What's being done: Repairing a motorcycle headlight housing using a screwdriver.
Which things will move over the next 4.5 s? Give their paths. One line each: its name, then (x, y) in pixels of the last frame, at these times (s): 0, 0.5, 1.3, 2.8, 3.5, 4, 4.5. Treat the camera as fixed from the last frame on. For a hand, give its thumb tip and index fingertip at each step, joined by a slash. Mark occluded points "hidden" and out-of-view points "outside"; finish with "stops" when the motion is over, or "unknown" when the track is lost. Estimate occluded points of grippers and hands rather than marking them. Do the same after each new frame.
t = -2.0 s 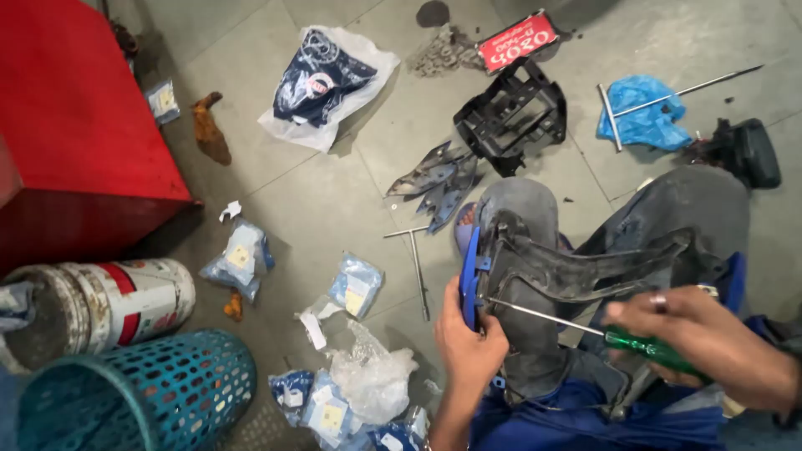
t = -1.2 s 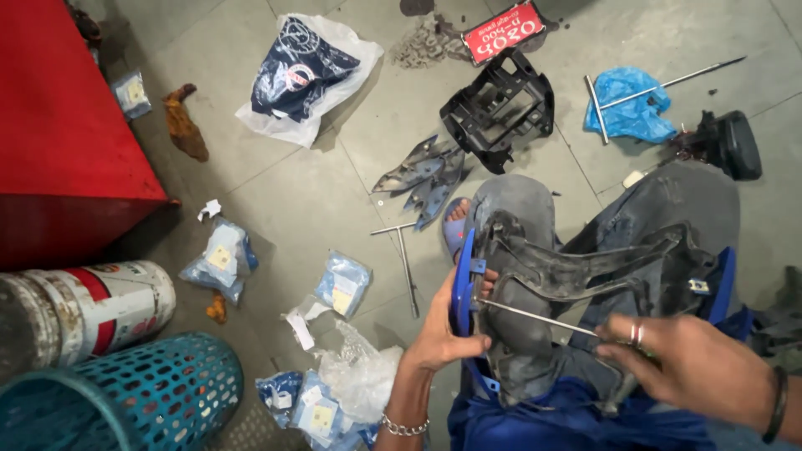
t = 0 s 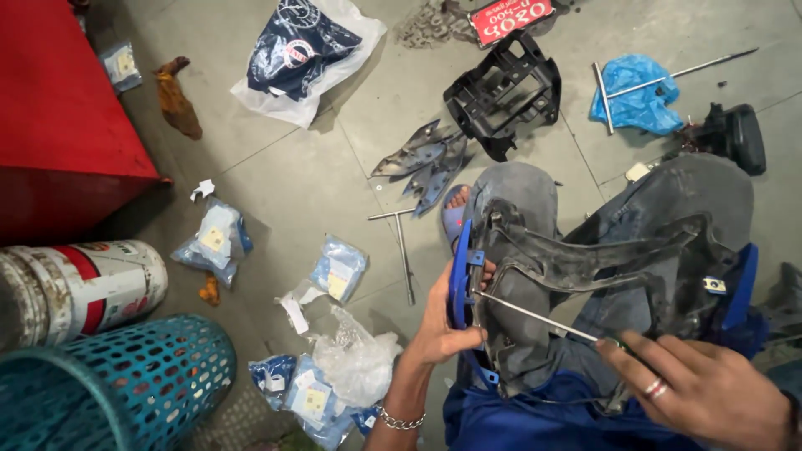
green-handled screwdriver: (594, 340) (595, 331) (596, 329) (600, 350) (608, 350) stops
blue and black headlight housing: (599, 273) (600, 280) (602, 276) (615, 279) stops
left hand: (483, 331)/(486, 262) (485, 331)/(488, 260) (486, 336)/(485, 263) (485, 296)/(496, 272) stops
right hand: (635, 374)/(618, 337) (618, 328)/(631, 341) (627, 341)/(622, 335) (655, 395)/(614, 357) (640, 388)/(635, 357) (638, 387)/(635, 358) (633, 374)/(639, 351)

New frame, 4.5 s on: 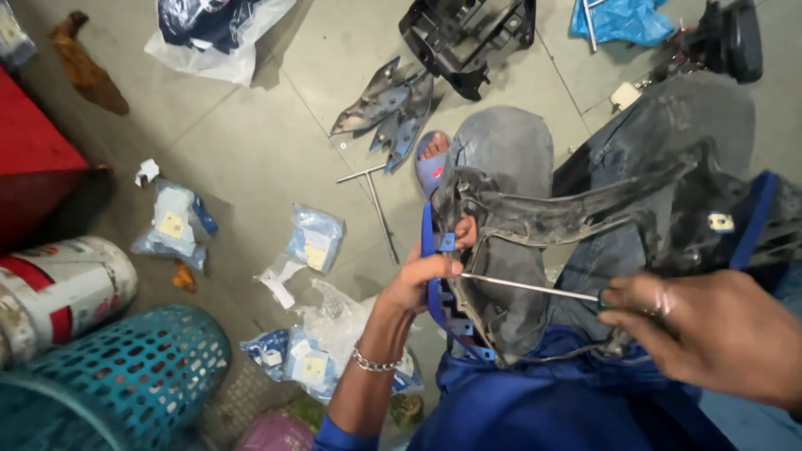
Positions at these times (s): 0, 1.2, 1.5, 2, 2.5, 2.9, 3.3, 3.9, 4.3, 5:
green-handled screwdriver: (589, 298) (578, 300) (576, 294) (581, 297) (571, 284) (565, 276) (573, 301) (572, 307) (580, 295) (580, 305)
blue and black headlight housing: (589, 228) (579, 222) (577, 216) (576, 229) (551, 213) (564, 236) (572, 242) (571, 231) (570, 233) (592, 234)
left hand: (452, 269)/(458, 236) (448, 258)/(449, 238) (445, 262)/(450, 235) (446, 262)/(457, 234) (430, 252)/(448, 237) (441, 259)/(444, 244) (443, 270)/(447, 242) (440, 264)/(448, 236) (437, 263)/(441, 245) (449, 261)/(458, 235)
right hand: (614, 325)/(620, 301) (612, 331)/(602, 305) (650, 330)/(593, 299) (599, 293)/(608, 294) (579, 205)/(567, 184) (628, 316)/(587, 283) (602, 308)/(601, 290) (630, 362)/(612, 327) (652, 335)/(598, 303) (647, 345)/(599, 314)

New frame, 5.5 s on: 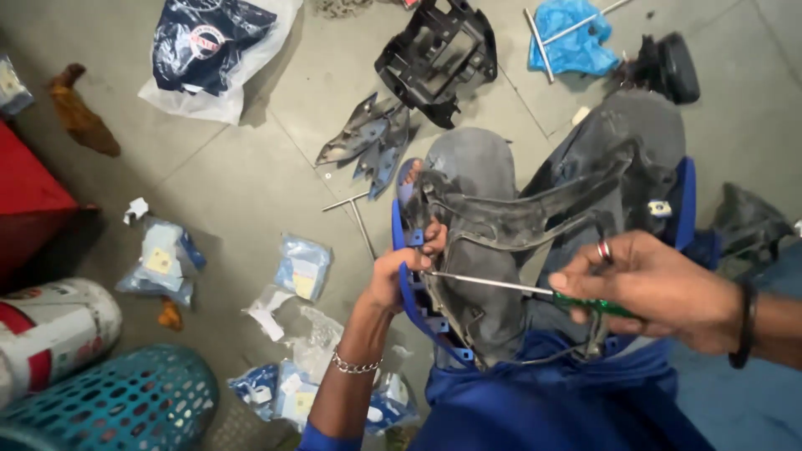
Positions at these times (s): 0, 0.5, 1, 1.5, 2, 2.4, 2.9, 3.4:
green-handled screwdriver: (544, 292) (544, 300) (546, 297) (542, 296) (544, 300) (546, 304) (539, 300) (537, 313)
left hand: (421, 261)/(430, 242) (418, 260)/(433, 218) (416, 276)/(441, 230) stops
right hand: (550, 284)/(572, 309) (586, 335)/(567, 299) (588, 327)/(555, 300) (562, 317)/(564, 298) (585, 335)/(554, 302) (566, 287)/(589, 312) (601, 332)/(548, 308) (549, 307)/(565, 319)

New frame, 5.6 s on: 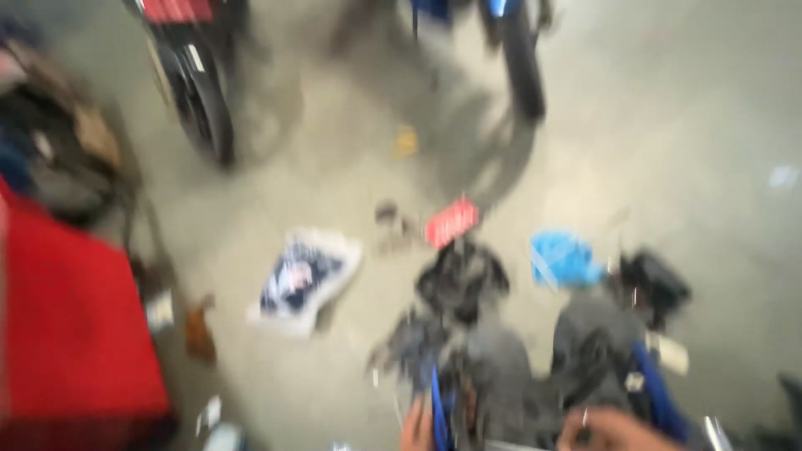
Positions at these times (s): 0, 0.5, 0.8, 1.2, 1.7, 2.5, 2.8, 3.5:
green-handled screwdriver: (536, 447) (552, 441) (564, 437) (578, 432) (573, 445) (578, 443) (576, 443) (584, 420)
blue and black headlight housing: (545, 413) (569, 393) (584, 380) (600, 367) (606, 380) (606, 379) (608, 382) (596, 375)

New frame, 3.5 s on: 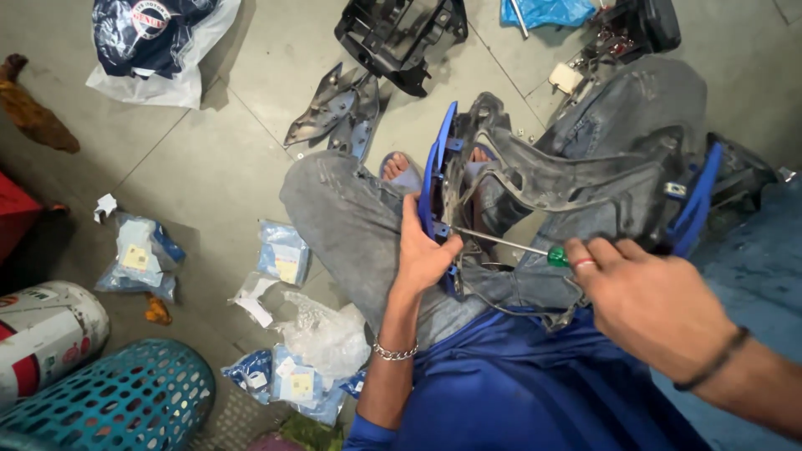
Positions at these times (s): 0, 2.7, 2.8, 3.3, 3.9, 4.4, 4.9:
green-handled screwdriver: (546, 254) hidden hidden (536, 279) (535, 283) (526, 287) (540, 288)
blue and black headlight housing: (564, 203) hidden hidden (551, 212) (540, 225) stops
left hand: (456, 234)/(431, 197) (510, 147)/(489, 90) (485, 154)/(466, 94) (452, 290)/(425, 242) (454, 304)/(431, 257) stops
right hand: (599, 285)/(569, 243) (589, 139)/(612, 130) (570, 145)/(594, 138) (528, 287)/(546, 278) (529, 293)/(543, 277) (522, 293)/(536, 284) (520, 302)/(538, 274)

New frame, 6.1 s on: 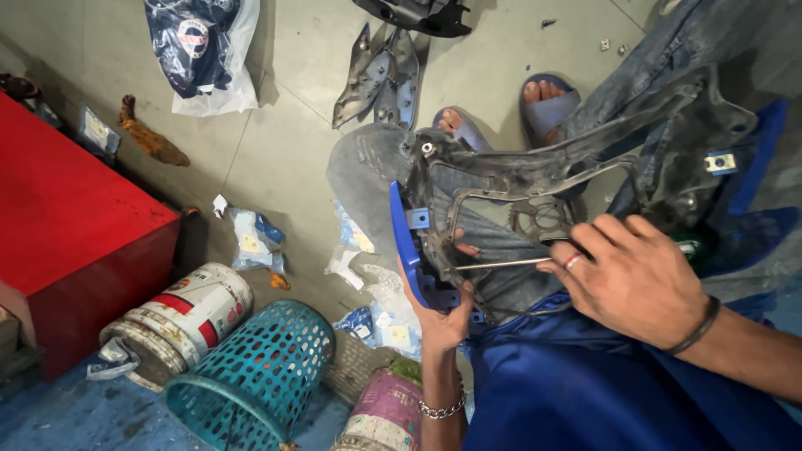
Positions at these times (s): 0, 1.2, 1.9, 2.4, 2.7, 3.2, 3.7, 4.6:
right hand: (551, 271)/(559, 249) (606, 282)/(548, 240) (578, 265)/(576, 242) (549, 259)/(565, 231) (545, 251)/(574, 235) (548, 265)/(566, 244) (542, 269)/(558, 246) (548, 269)/(554, 240)

